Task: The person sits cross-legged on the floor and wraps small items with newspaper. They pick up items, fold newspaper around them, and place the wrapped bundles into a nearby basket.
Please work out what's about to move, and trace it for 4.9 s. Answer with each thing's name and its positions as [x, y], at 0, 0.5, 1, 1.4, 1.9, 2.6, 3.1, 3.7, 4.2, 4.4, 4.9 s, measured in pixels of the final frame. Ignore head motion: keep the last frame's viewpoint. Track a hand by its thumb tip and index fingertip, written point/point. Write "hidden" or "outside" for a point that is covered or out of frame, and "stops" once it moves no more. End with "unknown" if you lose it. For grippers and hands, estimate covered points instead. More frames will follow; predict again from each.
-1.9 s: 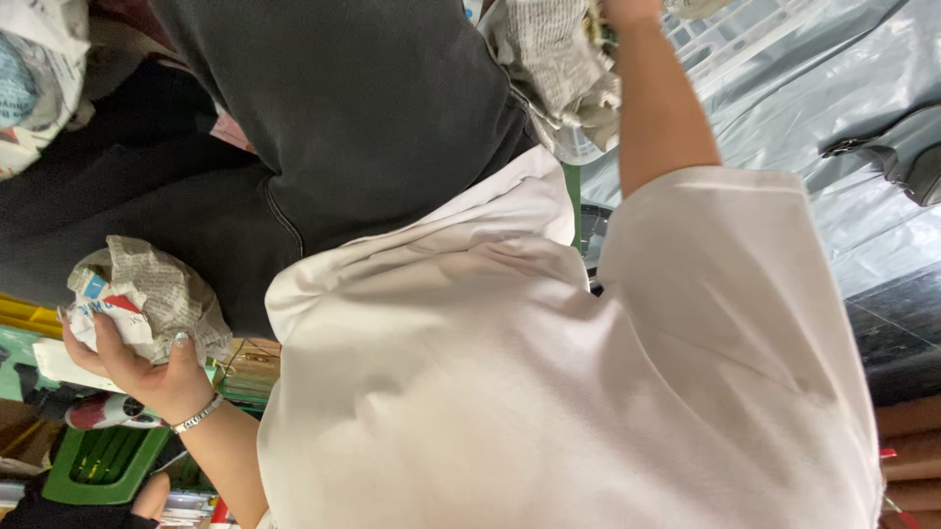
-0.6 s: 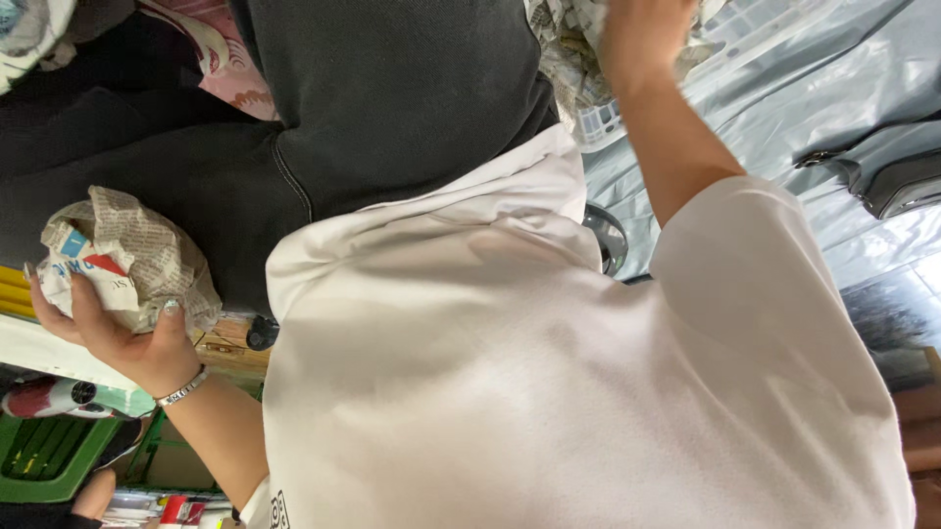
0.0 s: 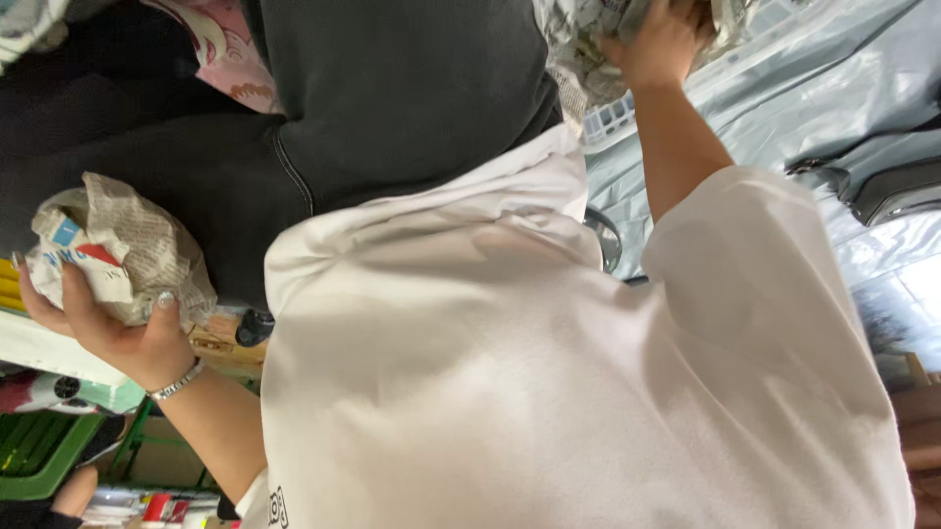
newspaper-wrapped item: [118, 254] [137, 259] [130, 251] [141, 256] [131, 255] [161, 292] [154, 299] [154, 297] [159, 325] [133, 336] hidden
crumpled newspaper sheet with blue headline: [625, 32] [632, 41] [632, 67] [663, 89] [465, 133] [113, 280] [57, 366] [66, 193] outside outside outside
left hand: [179, 287]/[76, 263] [196, 289]/[99, 268] [194, 290]/[96, 273] [201, 298]/[107, 282] [205, 292]/[115, 259] [235, 315]/[149, 299] [231, 320]/[139, 301] [231, 321]/[137, 304] [197, 334]/[129, 317] [166, 345]/[89, 326] [196, 322]/[105, 308]
right hand: [605, 41]/outside [614, 12]/[623, 1] [692, 24]/outside outside outside [117, 73]/[49, 48] [148, 129]/[120, 119] outside [185, 324]/[154, 310] [98, 353]/[53, 302] [100, 322]/[46, 296]

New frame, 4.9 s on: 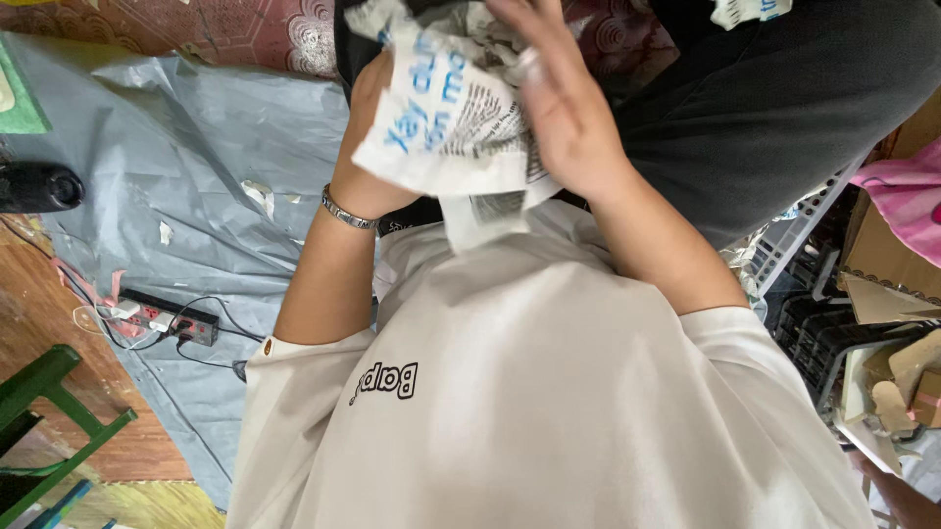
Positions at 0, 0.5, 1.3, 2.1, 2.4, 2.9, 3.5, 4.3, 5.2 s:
newspaper-wrapped item: hidden hidden [456, 118] [448, 107] [448, 102] [448, 98] [457, 96] [425, 114] [432, 85]
crumpled newspaper sheet with blue headline: [453, 115] [472, 119] [449, 89] [413, 91] [402, 88] [444, 96] [455, 91] [425, 106] [432, 81]
left hand: [483, 149]/[449, 60] [478, 154]/[439, 50] [478, 165]/[468, 89] [411, 175]/[422, 64] [350, 154]/[243, 77] [480, 178]/[417, 44] [477, 166]/[421, 37] [327, 47]/[409, 59] [449, 161]/[455, 119]
right hand: [512, 86]/[495, 19] [561, 80]/[540, 33] [531, 92]/[509, 41] [468, 190]/[422, 96] [464, 166]/[416, 89] [472, 162]/[434, 79] [488, 150]/[470, 46] [448, 48]/[451, 45] [464, 16]/outside

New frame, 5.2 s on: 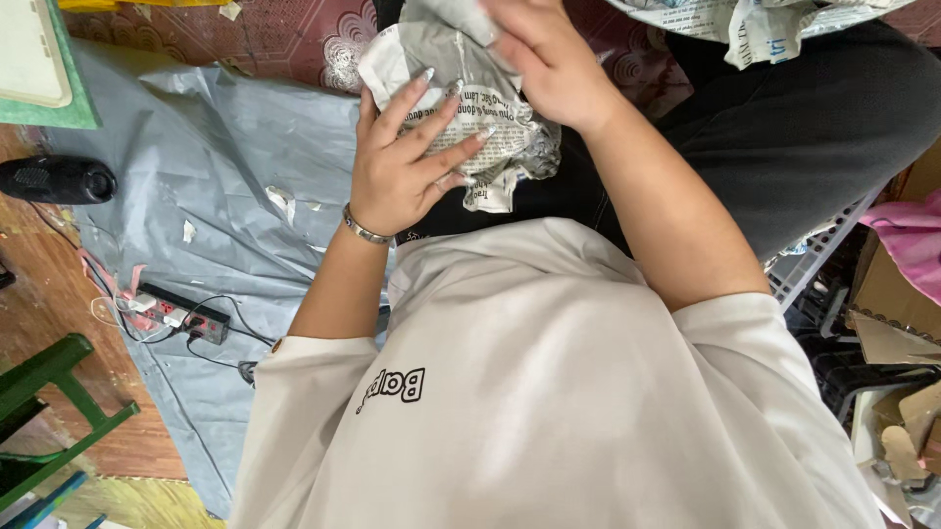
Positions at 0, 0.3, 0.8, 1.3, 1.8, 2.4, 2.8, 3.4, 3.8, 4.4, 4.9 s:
newspaper-wrapped item: [459, 110] [453, 107] [468, 106] [473, 114] [474, 107] [489, 104] [486, 104] [480, 115] [466, 110] [482, 110] [477, 104]
crumpled newspaper sheet with blue headline: [459, 106] [453, 107] [471, 106] [477, 117] [477, 107] [493, 104] [489, 104] [480, 115] [466, 110] [484, 115] [476, 116]
left hand: [470, 180]/[478, 143] [478, 173]/[467, 119] [471, 174]/[451, 35] [457, 176]/[446, 39] [461, 174]/[442, 36] [457, 175]/[439, 34] [464, 173]/[443, 34] [466, 176]/[446, 36] [468, 175]/[451, 47] [447, 170]/[470, 71] [460, 151]/[483, 79]
right hand: [493, 49]/[472, 10] [472, 95]/[460, 81] [556, 42]/outside [547, 154]/[535, 166] [542, 114]/[554, 70] [590, 68]/[595, 63] [553, 73]/[564, 31] [517, 87]/[540, 92] [481, 133]/[473, 112] [569, 107]/[516, 114] [501, 195]/[445, 170]

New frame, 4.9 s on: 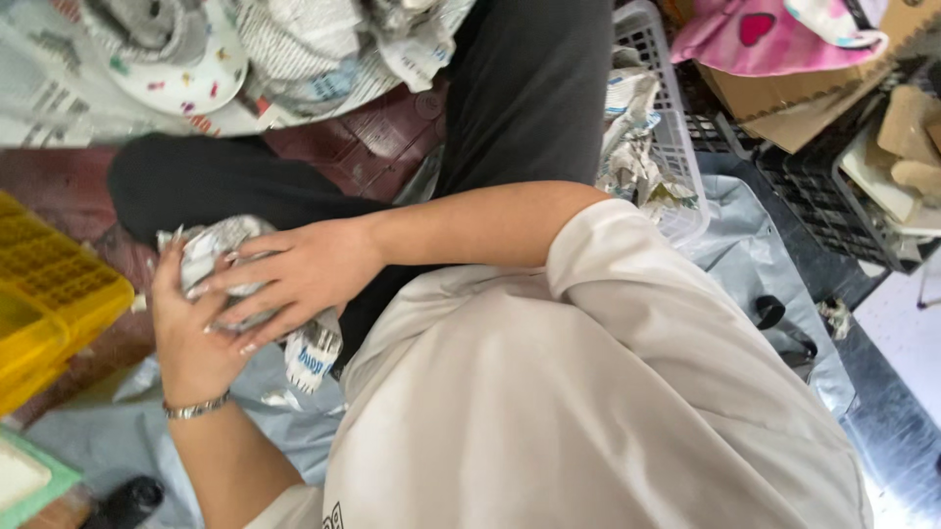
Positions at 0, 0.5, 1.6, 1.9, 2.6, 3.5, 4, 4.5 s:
newspaper-wrapped item: [243, 279] [208, 282] [214, 294] [209, 295] [204, 298] [197, 292] [205, 295] [204, 300]
crumpled newspaper sheet with blue headline: [250, 287] [208, 282] [214, 294] [209, 295] [204, 298] [197, 292] [205, 295] [204, 300]
left hand: [268, 313]/[230, 262] [241, 328]/[155, 264] [271, 317]/[145, 253] [268, 318]/[152, 258] [254, 312]/[154, 252] [266, 322]/[128, 285] [188, 289]/[156, 258] [180, 297]/[148, 269]
right hand: [326, 314]/[251, 344] [261, 314]/[198, 323] [244, 285]/[209, 291] [231, 291]/[197, 297] [264, 318]/[214, 330] [274, 333]/[242, 300] [285, 324]/[258, 296] [281, 329]/[253, 305]

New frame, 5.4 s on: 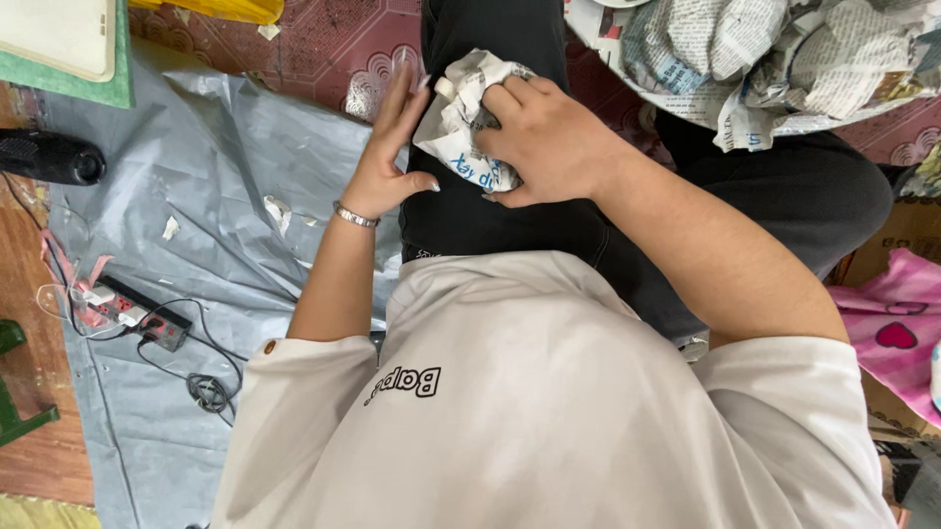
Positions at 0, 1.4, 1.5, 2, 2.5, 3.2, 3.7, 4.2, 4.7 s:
newspaper-wrapped item: [473, 121] [493, 116] [494, 114] [495, 119] [500, 116] [502, 134] [496, 136] [475, 103] [486, 102]
crumpled newspaper sheet with blue headline: [473, 121] [493, 116] [494, 114] [495, 119] [500, 116] [502, 134] [496, 136] [475, 103] [486, 102]
left hand: [442, 180]/[428, 80] [495, 137]/[442, 48] [493, 133]/[443, 52] [477, 137]/[436, 54] [461, 74]/[435, 3] [509, 98]/[522, 73] [504, 74]/[512, 74] [429, 139]/[416, 52] [435, 124]/[438, 66]
right hand: [500, 197]/[490, 148] [505, 190]/[502, 144] [504, 190]/[500, 145] [495, 196]/[501, 143] [505, 196]/[496, 164] [513, 202]/[493, 167] [508, 202]/[492, 163] [469, 176]/[463, 126] [463, 164]/[455, 101]

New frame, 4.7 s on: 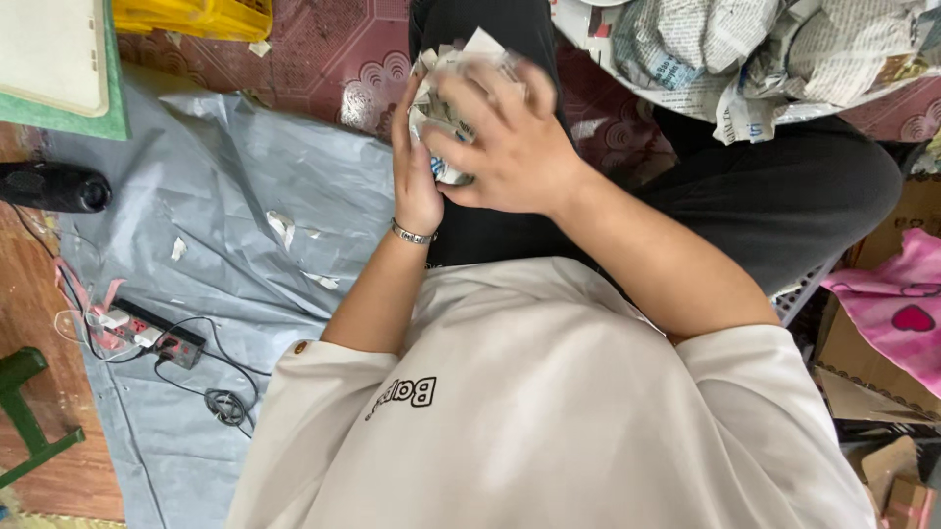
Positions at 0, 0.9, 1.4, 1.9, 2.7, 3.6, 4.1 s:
newspaper-wrapped item: [463, 110] outside outside outside outside outside outside
crumpled newspaper sheet with blue headline: [463, 110] outside outside outside outside outside outside
left hand: [413, 134]/[414, 75] [465, 81]/[422, 24] [488, 97]/[456, 40] [487, 97]/[460, 42] [483, 91]/[465, 43] [457, 62]/[440, 14] outside
right hand: [444, 173]/[430, 113] outside outside outside outside outside outside

